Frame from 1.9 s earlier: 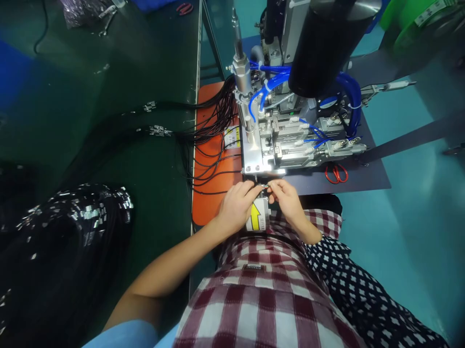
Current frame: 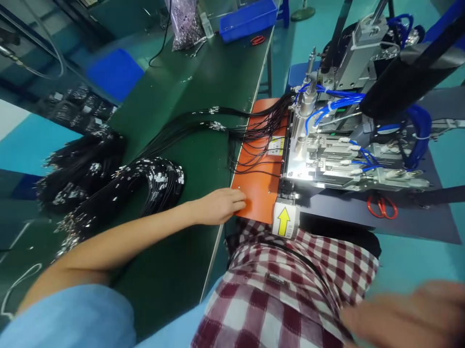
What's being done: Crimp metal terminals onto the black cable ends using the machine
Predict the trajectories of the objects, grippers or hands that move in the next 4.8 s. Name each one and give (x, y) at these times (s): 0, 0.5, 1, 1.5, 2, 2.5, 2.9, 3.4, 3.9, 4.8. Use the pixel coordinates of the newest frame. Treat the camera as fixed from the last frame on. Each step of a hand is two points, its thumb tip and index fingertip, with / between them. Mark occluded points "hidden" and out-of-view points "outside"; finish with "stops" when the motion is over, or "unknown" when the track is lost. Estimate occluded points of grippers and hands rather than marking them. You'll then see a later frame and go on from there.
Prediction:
left hand: (236, 209)/(246, 210) (234, 201)/(239, 205) (283, 192)/(294, 193) (280, 219)/(288, 212) (294, 212)/(305, 205) (294, 213)/(306, 204) (298, 211)/(301, 212) (299, 209)/(294, 210) (296, 205)/(291, 208) (296, 211)/(292, 211)

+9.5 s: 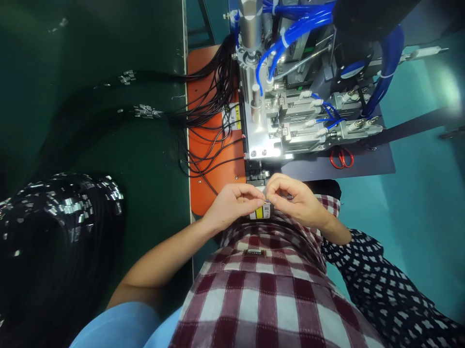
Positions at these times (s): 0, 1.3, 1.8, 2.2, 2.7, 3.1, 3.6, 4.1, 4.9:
left hand: (268, 201)/(265, 201) (264, 195)/(268, 192) (265, 199)/(267, 193) (264, 196)/(267, 189) (262, 195)/(266, 188) (265, 197)/(263, 193) (265, 196)/(262, 197) (263, 194)/(258, 196) (264, 193)/(257, 195)

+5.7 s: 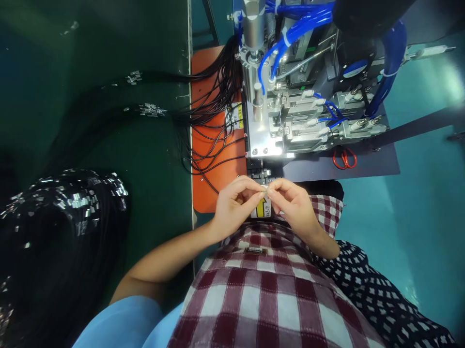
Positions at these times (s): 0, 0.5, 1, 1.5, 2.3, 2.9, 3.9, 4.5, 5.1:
left hand: (266, 195)/(266, 193) (269, 193)/(266, 193) (254, 179)/(265, 176) stops
right hand: (266, 190)/(269, 197) (267, 189)/(270, 196) (273, 171)/(276, 176) stops

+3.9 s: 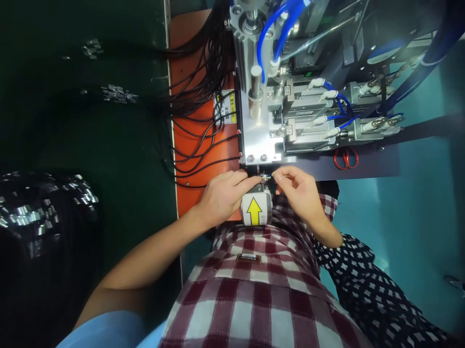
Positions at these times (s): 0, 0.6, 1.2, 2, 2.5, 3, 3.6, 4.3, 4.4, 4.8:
right hand: (274, 174)/(274, 177) (272, 176)/(271, 181) (272, 174)/(272, 179) (269, 175)/(269, 180) (265, 174)/(266, 178) (270, 173)/(270, 178) (268, 183)/(268, 187) (273, 181)/(271, 184) (272, 179)/(271, 182) (274, 172)/(273, 176)

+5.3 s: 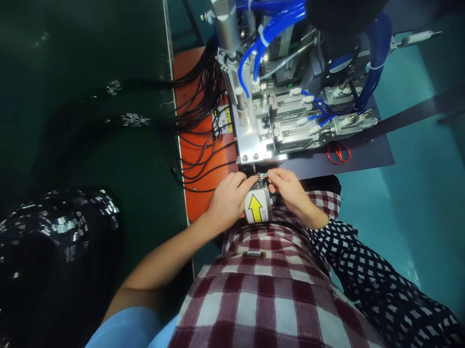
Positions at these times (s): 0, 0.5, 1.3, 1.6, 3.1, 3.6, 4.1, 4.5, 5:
bundle of black cables: hidden hidden hidden hidden (55, 234) outside hidden (62, 157) (136, 110)
left hand: (248, 187)/(256, 178) (253, 187)/(259, 176) (247, 186)/(257, 177) (229, 200)/(229, 182) (76, 232)/(71, 240) outside unknown

